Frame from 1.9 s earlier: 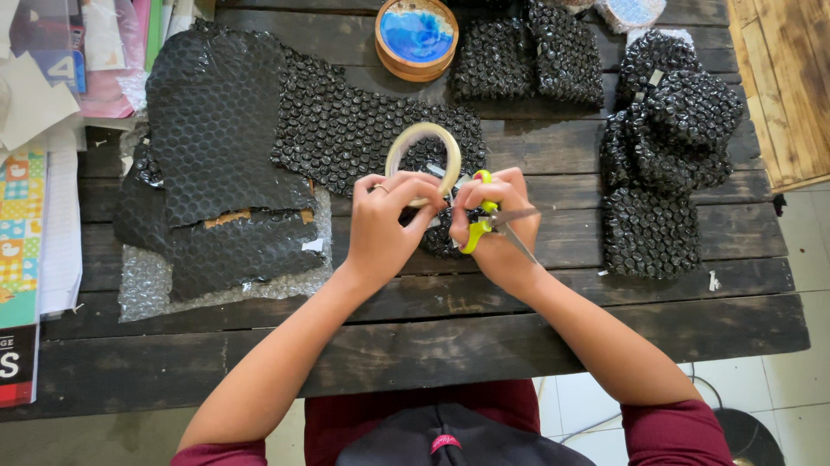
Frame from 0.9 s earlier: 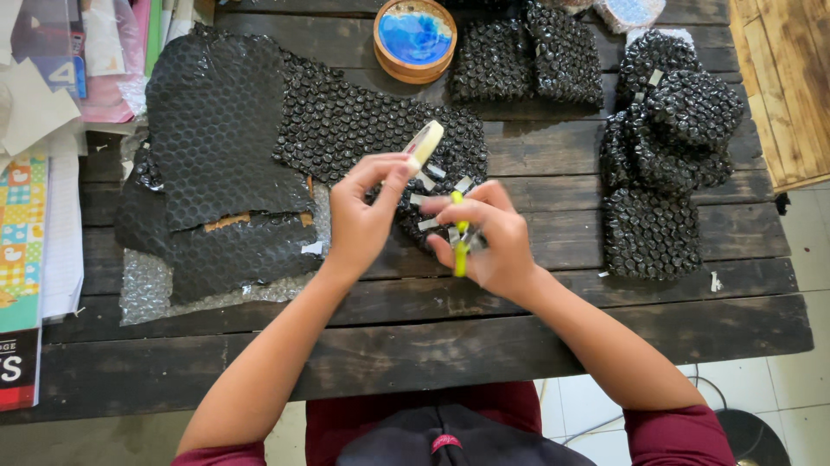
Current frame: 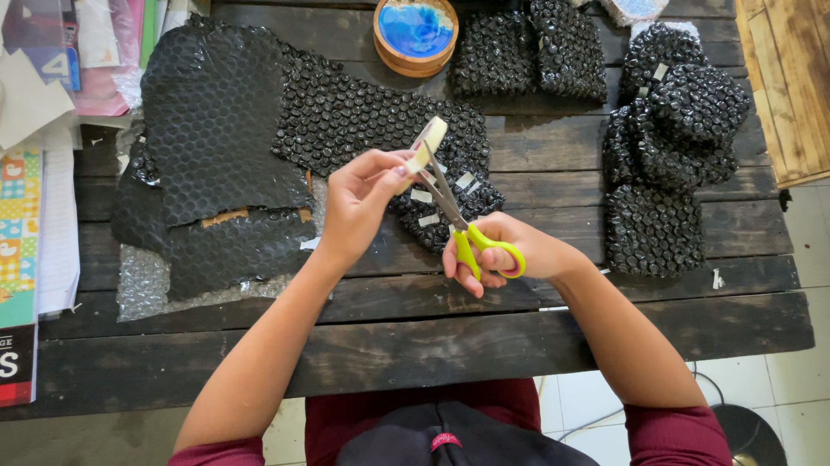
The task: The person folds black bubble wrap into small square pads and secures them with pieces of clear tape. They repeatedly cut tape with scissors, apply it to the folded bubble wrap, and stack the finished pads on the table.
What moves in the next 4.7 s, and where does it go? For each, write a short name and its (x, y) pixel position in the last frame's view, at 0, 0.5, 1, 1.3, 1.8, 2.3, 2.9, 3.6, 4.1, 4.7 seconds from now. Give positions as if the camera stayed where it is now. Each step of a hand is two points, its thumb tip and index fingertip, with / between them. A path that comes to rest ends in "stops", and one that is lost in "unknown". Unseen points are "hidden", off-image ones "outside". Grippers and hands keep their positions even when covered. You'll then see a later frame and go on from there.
roll of cream tape: (427, 145) (442, 156) (445, 156) (444, 154) (386, 106) (287, 110) (291, 123) stops
green-handled scissors: (460, 225) (455, 223) (454, 225) (454, 224) (542, 150) (524, 156) stops
small piece of tape: hidden hidden hidden hidden (353, 125) (290, 106) (424, 162) (463, 201) (493, 173) (481, 193)
left hand: (407, 165)/(414, 171) (420, 183)/(424, 186) (420, 188)/(425, 192) (420, 188)/(426, 194) (351, 136)/(355, 129) (293, 112)/(292, 102) (420, 172)/(420, 171) (458, 208)/(457, 202) (450, 150)/(445, 134) (445, 174)/(443, 155)
right hand: (485, 256)/(451, 270) (476, 272)/(443, 266) (472, 270)/(444, 266) (468, 268)/(450, 265) (488, 202)/(503, 149) (532, 187)/(547, 172) (533, 193)/(542, 180) (464, 208)/(468, 199) (495, 174)/(500, 180) (479, 197)/(487, 201)

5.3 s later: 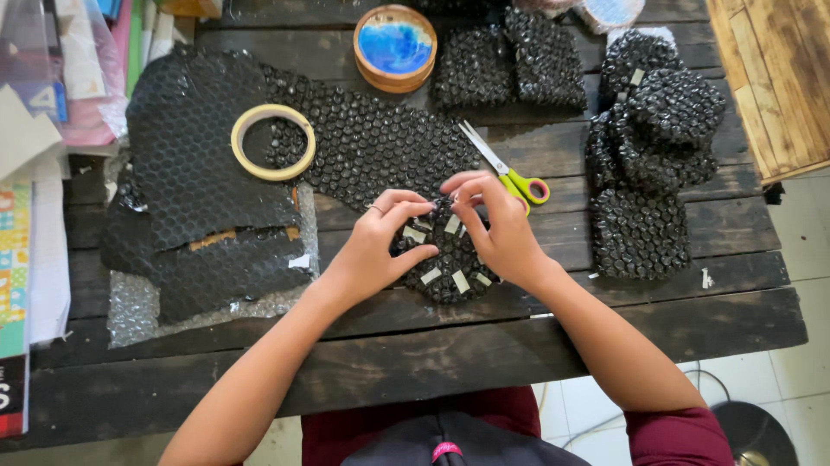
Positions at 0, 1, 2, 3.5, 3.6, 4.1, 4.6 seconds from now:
small piece of tape: (453, 199) (437, 198) (425, 216) hidden hidden hidden (433, 222)
left hand: (434, 250)/(431, 210) (430, 246)/(423, 235) (427, 254)/(415, 212) stops
right hand: (454, 201)/(460, 203) (444, 194)/(447, 198) (431, 214)/(434, 217) (454, 240)/(435, 231) (452, 238)/(434, 233) (461, 224)/(430, 223) (466, 233)/(433, 213)

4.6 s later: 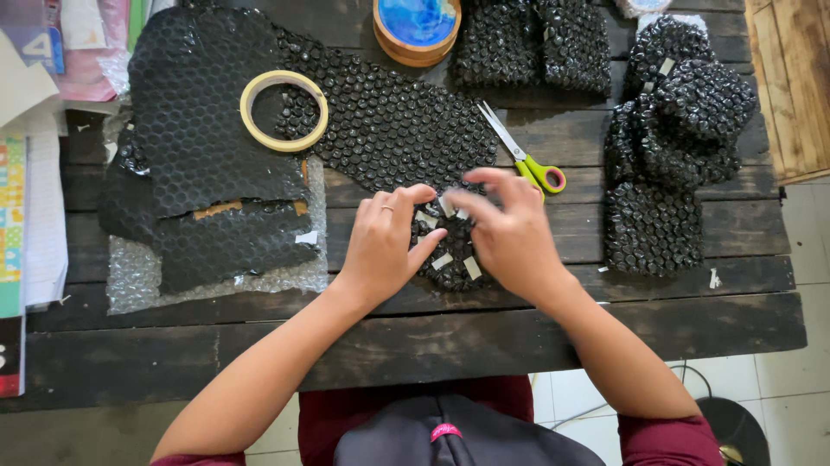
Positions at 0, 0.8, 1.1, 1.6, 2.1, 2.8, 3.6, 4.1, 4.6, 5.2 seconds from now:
roll of cream tape: (284, 110) (284, 110) (284, 110) (284, 110) (282, 114) (338, 95) (259, 132) (252, 138) (269, 144) (280, 135)
round black bubble wrap pad: (450, 241) (269, 246) (170, 232) (194, 230) (188, 234) (185, 113) (172, 97) stops
small piece of tape: (447, 205) (271, 213) hidden hidden hidden hidden hidden hidden hidden hidden
left hand: (441, 233)/(430, 196) (229, 254)/(191, 231) (116, 280)/(138, 239) (164, 267)/(108, 229) (157, 270)/(102, 232) (129, 79)/(119, 57) (188, 146)/(171, 125) (164, 144)/(159, 147) (192, 152)/(184, 162) (207, 162)/(167, 141)
right hand: (480, 218)/(449, 195) (302, 201)/(289, 185) (207, 222)/(199, 206) (229, 311)/(215, 252) (286, 150)/(273, 143) (298, 154)/(310, 145) (264, 175)/(256, 166) (260, 178)/(247, 168) (252, 188)/(261, 177) (262, 178)/(270, 167)

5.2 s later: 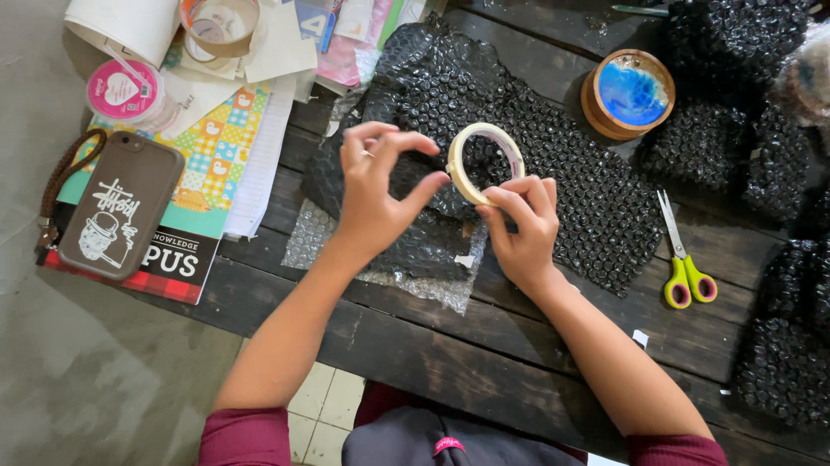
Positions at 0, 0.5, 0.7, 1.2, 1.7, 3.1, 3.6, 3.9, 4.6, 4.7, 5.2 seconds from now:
roll of cream tape: (486, 164) (495, 160) (502, 155) (497, 154) (496, 154) (511, 148) (687, 205) (684, 225) (691, 227) (687, 227) (740, 223)
round black bubble wrap pad: (445, 116) (445, 116) (445, 116) (452, 112) (452, 116) (463, 116) (605, 168) (624, 208) (618, 206) (614, 206) (621, 227)
left hand: (447, 178)/(429, 152) (416, 152)/(426, 143) (414, 149)/(405, 123) (430, 148)/(400, 107) (428, 158)/(386, 98) (427, 139)/(407, 107) (563, 180)/(543, 146) (581, 192)/(585, 171) (577, 210)/(586, 173) (574, 210)/(582, 173) (580, 210)/(601, 167)
right hand: (479, 205)/(484, 195) (485, 201)/(488, 191) (491, 188)/(493, 178) (486, 196)/(487, 183) (487, 199)/(486, 188) (500, 195)/(500, 187) (673, 253)/(678, 244) (680, 264)/(686, 251) (686, 265)/(690, 252) (683, 265)/(686, 254) (729, 261)/(736, 251)

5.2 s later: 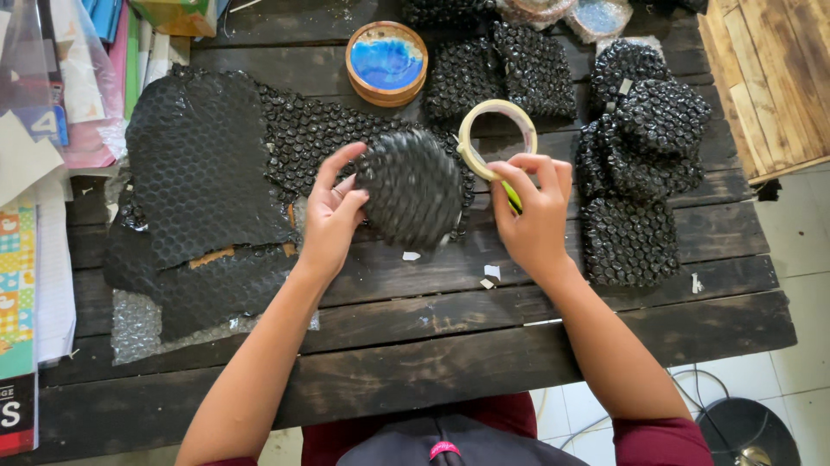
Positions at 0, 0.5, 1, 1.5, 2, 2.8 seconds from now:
roll of cream tape: (498, 140) (449, 180) stops
round black bubble wrap pad: (409, 188) (401, 212) (539, 99) (551, 93) stops
left hand: (362, 189)/(357, 144) (350, 207)/(356, 166) (430, 241)/(434, 210) (432, 239)/(448, 221) (431, 237)/(443, 222) (429, 229)/(440, 216)
right hand: (496, 178)/(491, 168) (469, 209)/(452, 190) (576, 103)/(580, 90) (598, 77)/(650, 34) outside outside

